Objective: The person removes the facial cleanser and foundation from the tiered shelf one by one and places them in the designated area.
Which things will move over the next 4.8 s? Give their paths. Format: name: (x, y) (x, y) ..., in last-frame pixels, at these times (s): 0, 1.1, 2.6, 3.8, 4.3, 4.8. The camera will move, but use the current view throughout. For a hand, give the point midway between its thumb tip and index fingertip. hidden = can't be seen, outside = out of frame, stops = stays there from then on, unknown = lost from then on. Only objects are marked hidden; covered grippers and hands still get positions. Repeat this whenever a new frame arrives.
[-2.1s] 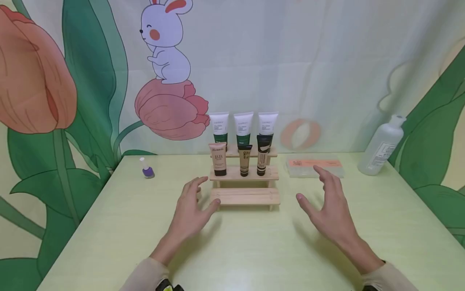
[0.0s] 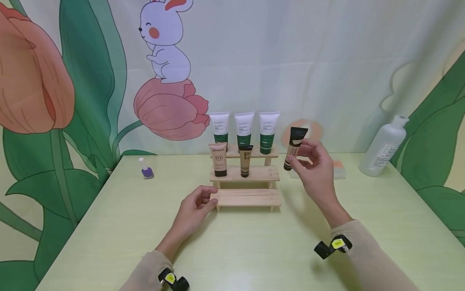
long black and beige foundation tube: (294, 148) (370, 153) (369, 195) (365, 199) stops
right hand: (289, 149) (357, 155) (359, 189) (361, 188) (375, 178) (335, 159)

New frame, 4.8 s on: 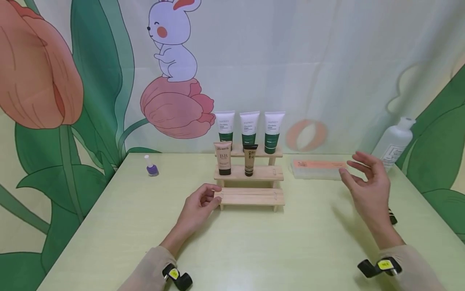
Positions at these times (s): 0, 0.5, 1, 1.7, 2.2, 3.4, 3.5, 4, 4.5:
small tan foundation tube with black cap: (249, 160) (249, 160) (249, 160) (249, 160) (250, 160) (287, 151) (293, 150) (331, 149) (356, 163)
right hand: (339, 160) (294, 154) (268, 157) (252, 156) (249, 157) (283, 149) (289, 147) (324, 146) (347, 158)

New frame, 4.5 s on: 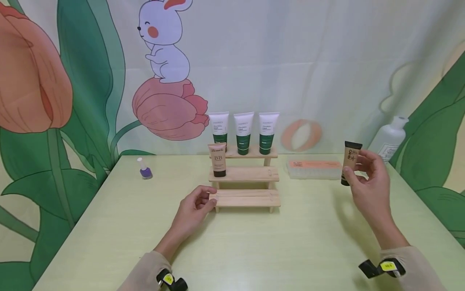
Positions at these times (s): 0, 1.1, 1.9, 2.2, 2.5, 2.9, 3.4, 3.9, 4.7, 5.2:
small tan foundation tube with black cap: (350, 162) (342, 197) (348, 202) stops
pink BB cream tube: (218, 160) (218, 160) (218, 160) (218, 160) (218, 160) (218, 160) (218, 160) (218, 160) (220, 160) (235, 157)
right hand: (342, 158) (333, 189) (339, 184) (341, 183) (324, 176) (295, 164) (252, 161) (230, 157) (220, 154) (235, 151)

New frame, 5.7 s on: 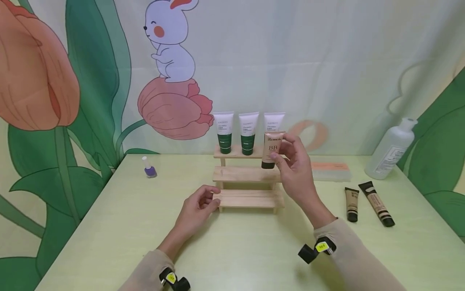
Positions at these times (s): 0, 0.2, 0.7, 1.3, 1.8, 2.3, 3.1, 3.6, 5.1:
pink BB cream tube: (271, 150) (285, 149) (317, 154) (327, 175) (319, 189) (316, 195) (316, 203) stops
right hand: (270, 146) (282, 144) (314, 149) (323, 168) (313, 179) (310, 183) (315, 183) (315, 178) (272, 132)

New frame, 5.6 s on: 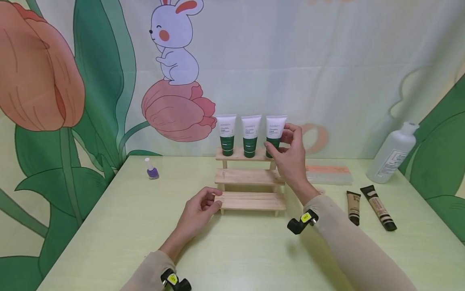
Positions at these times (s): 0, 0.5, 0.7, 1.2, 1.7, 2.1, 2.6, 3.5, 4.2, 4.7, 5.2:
white and green facial cleanser tube: (274, 136) (280, 134) (284, 133) (311, 131) (350, 135) (384, 141) (416, 156) (431, 232) (436, 267) (426, 271) (429, 273)
right hand: (271, 135) (276, 133) (280, 133) (304, 131) (340, 134) (369, 139) (398, 153) (412, 218) (416, 251) (404, 252) unknown

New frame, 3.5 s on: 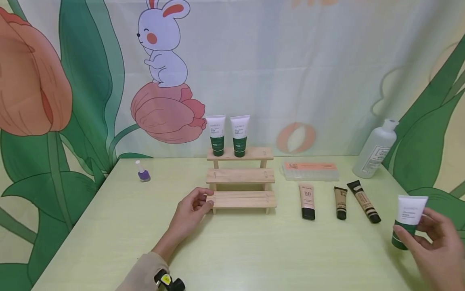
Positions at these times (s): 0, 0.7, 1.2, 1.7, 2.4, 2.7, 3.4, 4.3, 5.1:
white and green facial cleanser tube: (408, 221) (413, 254) (404, 258) stops
right hand: (394, 210) (399, 241) (388, 243) unknown

